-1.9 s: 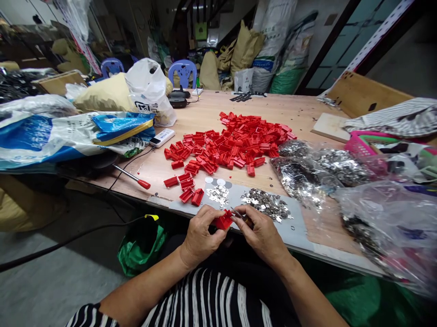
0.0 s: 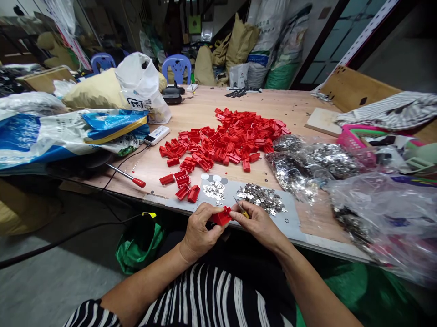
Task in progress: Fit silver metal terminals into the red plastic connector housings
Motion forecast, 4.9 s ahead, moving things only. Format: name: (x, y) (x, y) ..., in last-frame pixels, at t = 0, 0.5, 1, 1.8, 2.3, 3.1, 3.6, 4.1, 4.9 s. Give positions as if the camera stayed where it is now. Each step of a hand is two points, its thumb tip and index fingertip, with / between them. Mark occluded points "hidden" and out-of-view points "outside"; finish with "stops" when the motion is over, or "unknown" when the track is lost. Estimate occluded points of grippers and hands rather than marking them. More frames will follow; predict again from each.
red plastic connector housing: (222, 217) (222, 218) (222, 226) (198, 203) (203, 206) (215, 210) (211, 210) stops
small yellow-handled screwdriver: (243, 211) (240, 212) (242, 220) (228, 202) (232, 202) (236, 211) (234, 212) (224, 217) (221, 216)
left hand: (224, 221)/(226, 211) (223, 222)/(228, 212) (227, 235)/(227, 221) (203, 207)/(200, 198) (208, 210)/(206, 198) (221, 218)/(218, 200) (216, 216)/(217, 201) stops
right hand: (231, 210)/(233, 216) (228, 213)/(234, 219) (231, 224)/(228, 220) (224, 203)/(223, 204) (225, 203)/(226, 205) (225, 209)/(225, 207) (231, 214)/(225, 208) (225, 217)/(219, 216) (223, 216)/(218, 218)

